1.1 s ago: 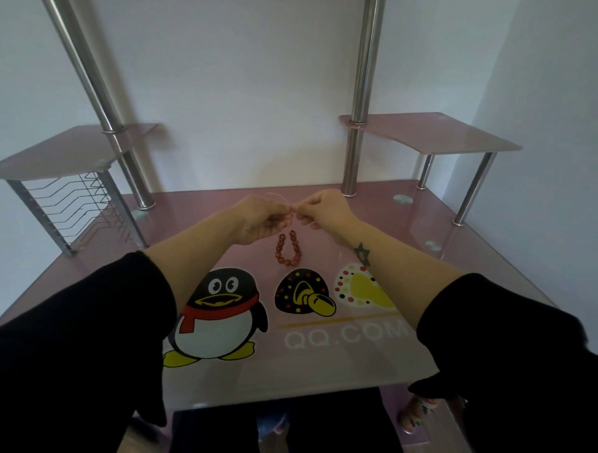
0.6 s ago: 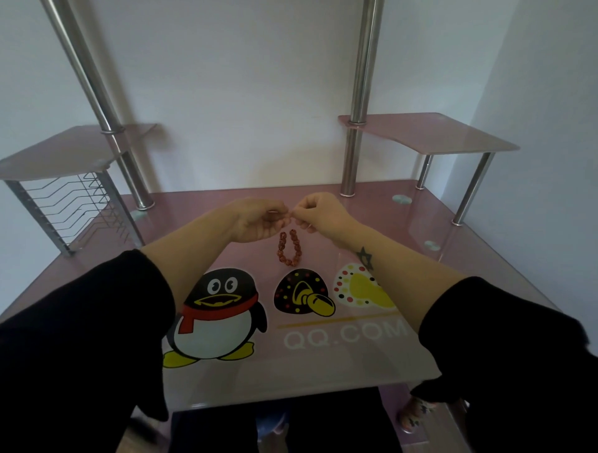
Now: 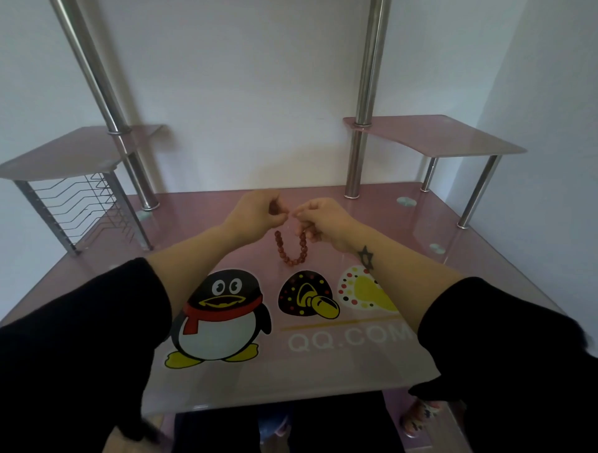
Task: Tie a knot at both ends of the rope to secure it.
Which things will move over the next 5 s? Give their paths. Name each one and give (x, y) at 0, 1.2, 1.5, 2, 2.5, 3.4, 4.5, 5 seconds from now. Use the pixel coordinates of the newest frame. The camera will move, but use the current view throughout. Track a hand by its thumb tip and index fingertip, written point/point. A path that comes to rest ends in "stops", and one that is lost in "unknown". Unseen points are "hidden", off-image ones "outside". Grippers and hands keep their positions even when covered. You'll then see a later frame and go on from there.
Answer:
left hand: (286, 214)/(283, 214) (264, 214)/(268, 213) (282, 218)/(283, 220) (291, 223)/(291, 227) (283, 220)/(285, 223) (285, 224)/(285, 219) (284, 212)/(282, 214) (283, 216)/(281, 216)
right hand: (299, 215)/(293, 217) (316, 224)/(314, 228) (299, 215)/(298, 218) (292, 216)/(293, 222) (287, 220)/(287, 219) (294, 219)/(289, 221) (285, 222)/(280, 221) (284, 224)/(279, 223)

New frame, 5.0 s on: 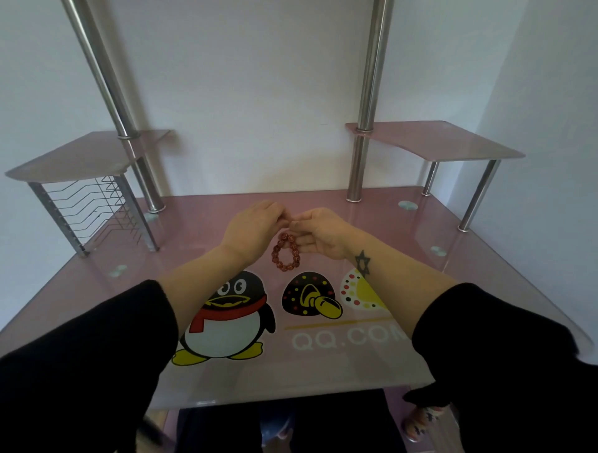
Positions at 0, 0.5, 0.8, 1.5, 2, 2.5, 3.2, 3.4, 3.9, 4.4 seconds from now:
red bead bracelet: (286, 252) (283, 254) (283, 252) (271, 238) (279, 237) (276, 256) (280, 245) (283, 246) (284, 246) (287, 252)
left hand: (287, 218)/(285, 218) (285, 218)/(285, 218) (281, 216)/(280, 217) (252, 215)/(252, 221) (264, 217)/(262, 221) (277, 230)/(277, 233) (274, 224)/(274, 233) (280, 233)/(275, 231) (278, 245)/(280, 242) (284, 244)/(282, 243)
right hand: (288, 226)/(283, 225) (291, 224)/(287, 230) (295, 222)/(295, 228) (321, 221)/(327, 217) (316, 210)/(304, 214) (300, 206)/(298, 214) (283, 235)/(282, 235) (287, 233)/(286, 235) (289, 237)/(290, 230) (290, 241)/(292, 242)

